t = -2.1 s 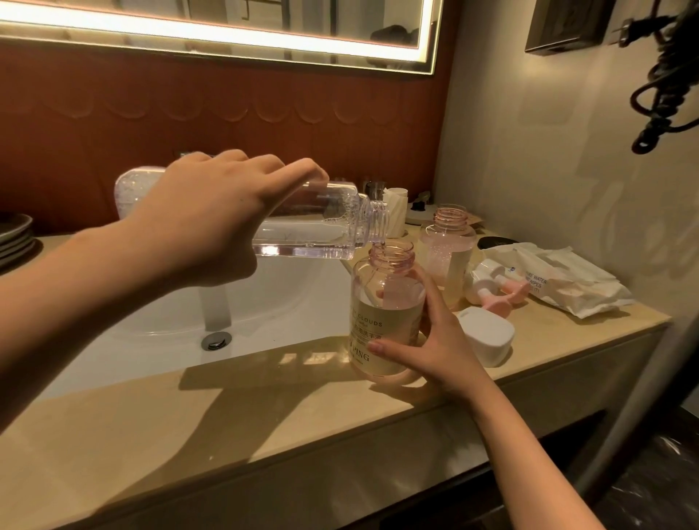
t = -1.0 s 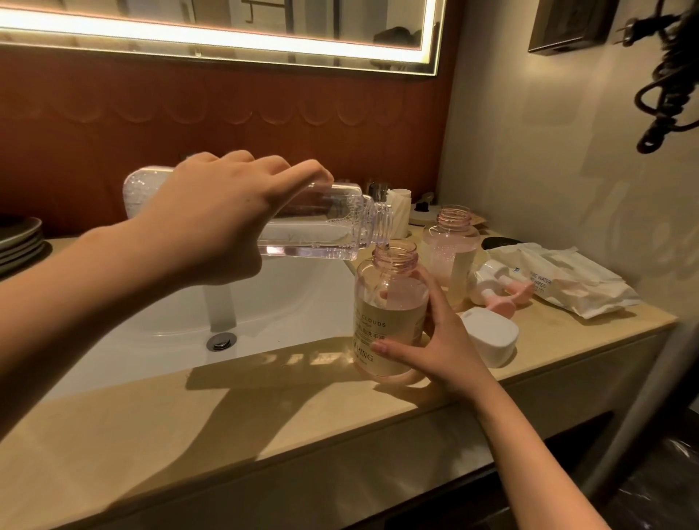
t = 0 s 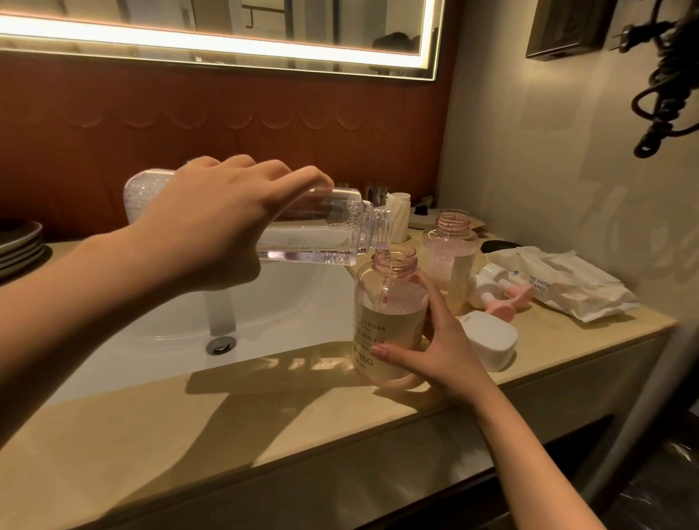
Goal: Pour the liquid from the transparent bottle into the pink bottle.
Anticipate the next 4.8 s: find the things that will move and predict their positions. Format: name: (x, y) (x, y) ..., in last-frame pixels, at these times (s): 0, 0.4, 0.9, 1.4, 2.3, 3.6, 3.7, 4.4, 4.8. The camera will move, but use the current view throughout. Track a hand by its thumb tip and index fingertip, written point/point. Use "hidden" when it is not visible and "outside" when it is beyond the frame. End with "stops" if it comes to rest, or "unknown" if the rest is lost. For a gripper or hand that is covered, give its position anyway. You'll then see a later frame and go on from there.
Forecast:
tall transparent bottle: (256, 217) (256, 217) (256, 214) (257, 214) (258, 213) (260, 207) stops
left hand: (248, 249)/(321, 177) (252, 250)/(324, 176) (252, 255)/(321, 176) (249, 255)/(320, 177) (251, 250)/(322, 175) (244, 236)/(325, 169) (245, 234)/(327, 166) (245, 230)/(330, 166) (243, 228)/(329, 163)

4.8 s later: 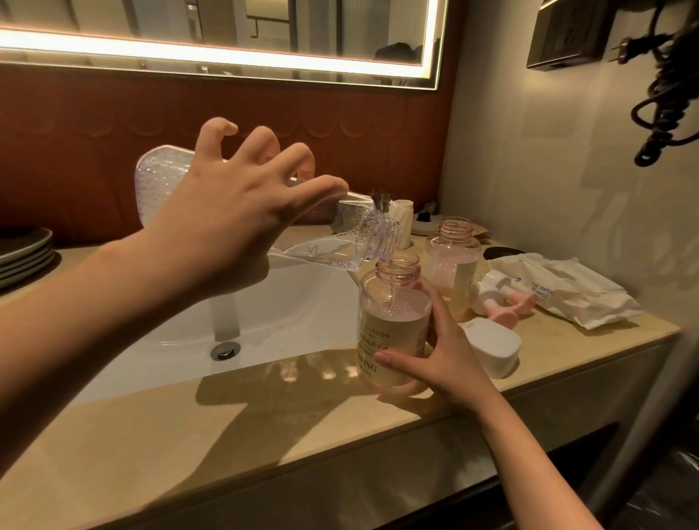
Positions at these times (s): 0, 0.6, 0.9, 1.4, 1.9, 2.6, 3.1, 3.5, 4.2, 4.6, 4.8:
tall transparent bottle: (268, 211) (267, 207) (268, 206) (271, 201) (276, 187) (315, 146) (352, 125) (298, 167) (277, 281) (274, 303) (276, 306)
left hand: (251, 236)/(335, 173) (255, 232)/(337, 173) (254, 229)/(337, 171) (255, 224)/(340, 169) (268, 203)/(349, 157) (325, 186)/(387, 159) (326, 169)/(416, 162) (314, 193)/(386, 155) (275, 321)/(314, 220) (316, 342)/(266, 238) (321, 347)/(265, 250)

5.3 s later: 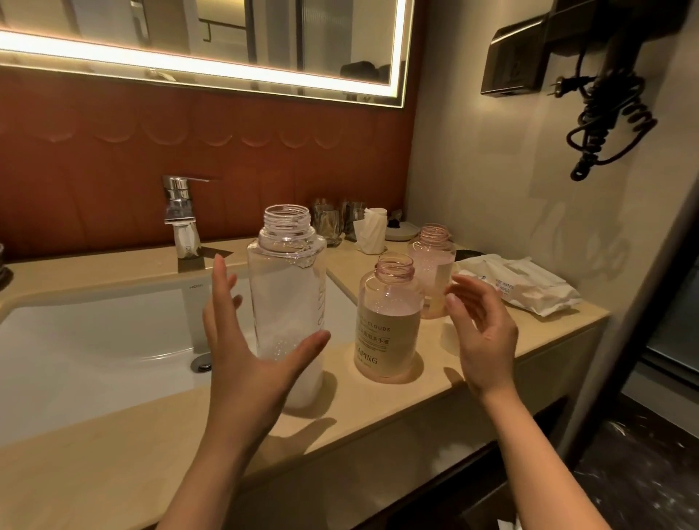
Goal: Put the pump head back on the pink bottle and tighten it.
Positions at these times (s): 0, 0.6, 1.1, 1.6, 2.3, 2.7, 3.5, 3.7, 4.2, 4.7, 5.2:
white bottle cap: (453, 337) (462, 336) (392, 198) (293, 209) (282, 219) (280, 210) (275, 216) (283, 215) (286, 214) (280, 218) (280, 221)
left hand: (343, 329)/(225, 246) (207, 343)/(237, 319) (314, 351)/(235, 293) (333, 369)/(244, 295) (332, 377)/(253, 296) stops
right hand: (447, 292)/(452, 274) (442, 337)/(460, 301) (359, 202)/(384, 151) (260, 214)/(278, 170) (251, 223)/(267, 181) (268, 217)/(278, 175) (307, 177)/(304, 163) (309, 193)/(303, 169) (241, 221)/(298, 178) (252, 201)/(293, 185) (250, 198)/(294, 182)

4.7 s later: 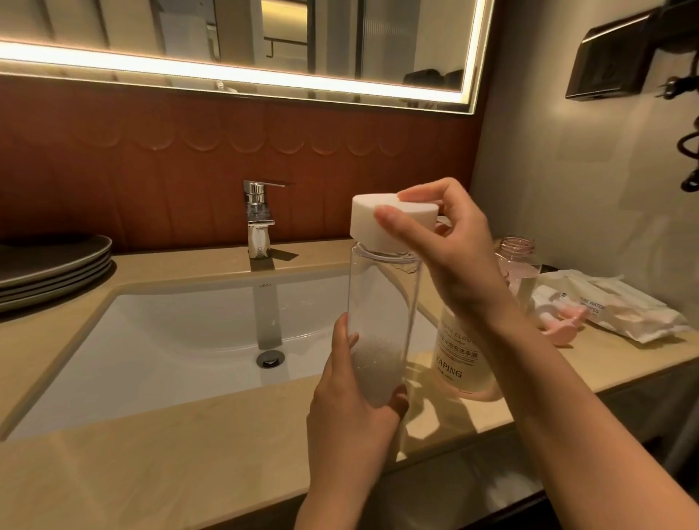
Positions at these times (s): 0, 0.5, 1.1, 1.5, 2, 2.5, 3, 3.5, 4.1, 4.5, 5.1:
left hand: (417, 386)/(345, 301) (415, 386)/(346, 302) (416, 386)/(345, 302) (418, 386)/(347, 302) (416, 386)/(346, 303) (416, 389)/(348, 305) (416, 394)/(352, 309) (414, 391)/(350, 308) (414, 390)/(352, 310) stops
right hand: (371, 205)/(398, 190) (365, 203)/(397, 188) (360, 206)/(389, 189) (405, 211)/(379, 192) (409, 215)/(378, 185) (398, 224)/(375, 188) (376, 235)/(378, 194) (359, 234)/(385, 194) (388, 218)/(379, 196) (377, 210)/(388, 194) (367, 211)/(393, 191)

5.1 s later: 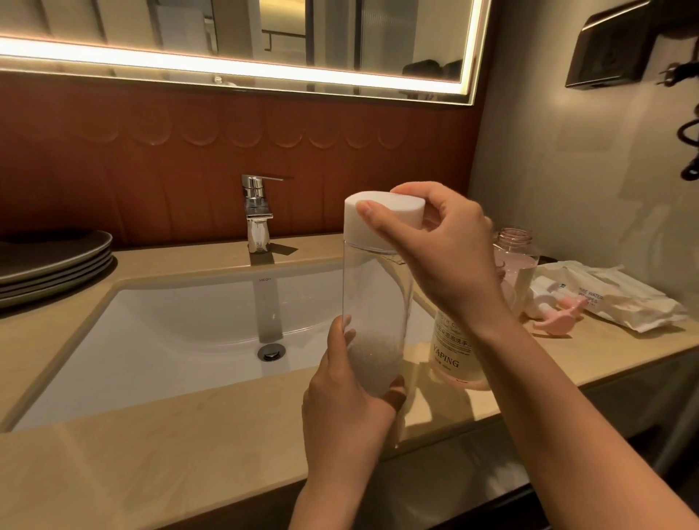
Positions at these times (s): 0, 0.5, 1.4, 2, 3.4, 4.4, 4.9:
tall transparent bottle: (376, 317) (379, 314) (621, 304) (518, 280) (459, 235) stops
white bottle cap: (383, 222) (387, 224) (675, 193) (542, 208) (466, 176) (474, 185) (474, 185)
left hand: (412, 379)/(350, 305) (413, 393)/(357, 305) (424, 331)/(444, 321) (466, 358)/(436, 313) (475, 355)/(430, 293) (465, 360)/(444, 305) (461, 364)/(439, 311)
right hand: (361, 202)/(388, 182) (346, 349)/(396, 262) (593, 336)/(636, 258) (493, 299)/(537, 249) (448, 191)/(464, 162) (574, 214)/(569, 204) (539, 310)/(551, 302)

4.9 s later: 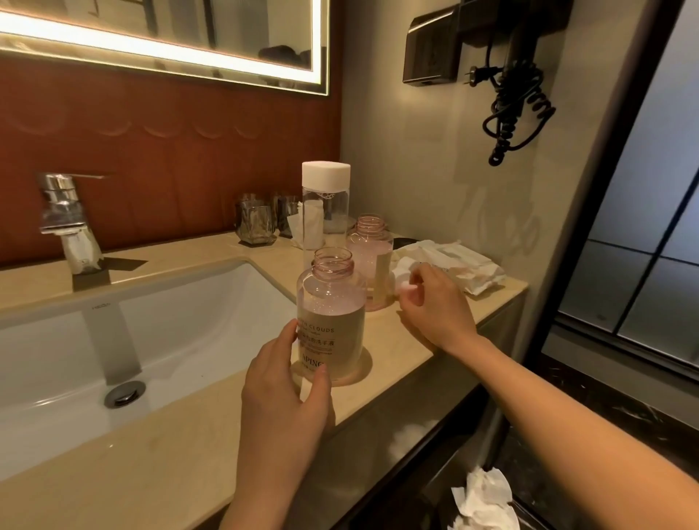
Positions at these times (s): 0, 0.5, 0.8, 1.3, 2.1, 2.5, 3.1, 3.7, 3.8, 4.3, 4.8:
pink and white pump head: (407, 290) (473, 250) (484, 257) (430, 200) (332, 228) (322, 227) (327, 259) (326, 256) (324, 256) (323, 257) (319, 260)
left hand: (327, 363)/(300, 312) (327, 364)/(301, 312) (329, 364)/(302, 310) (330, 362)/(302, 310) (332, 358)/(304, 306) (331, 357)/(303, 305) (337, 360)/(301, 303) (372, 338)/(297, 284) (371, 341)/(300, 287) (374, 345)/(295, 288) (371, 345)/(293, 288)
right hand: (399, 291)/(408, 281) (515, 232)/(501, 235) (513, 249)/(496, 242) (481, 152)/(452, 154) (315, 164)/(320, 155) (311, 158)/(301, 162) (317, 219)/(316, 179) (333, 253)/(323, 224) (332, 254)/(324, 223) (302, 260)/(317, 225) (308, 264)/(326, 230)

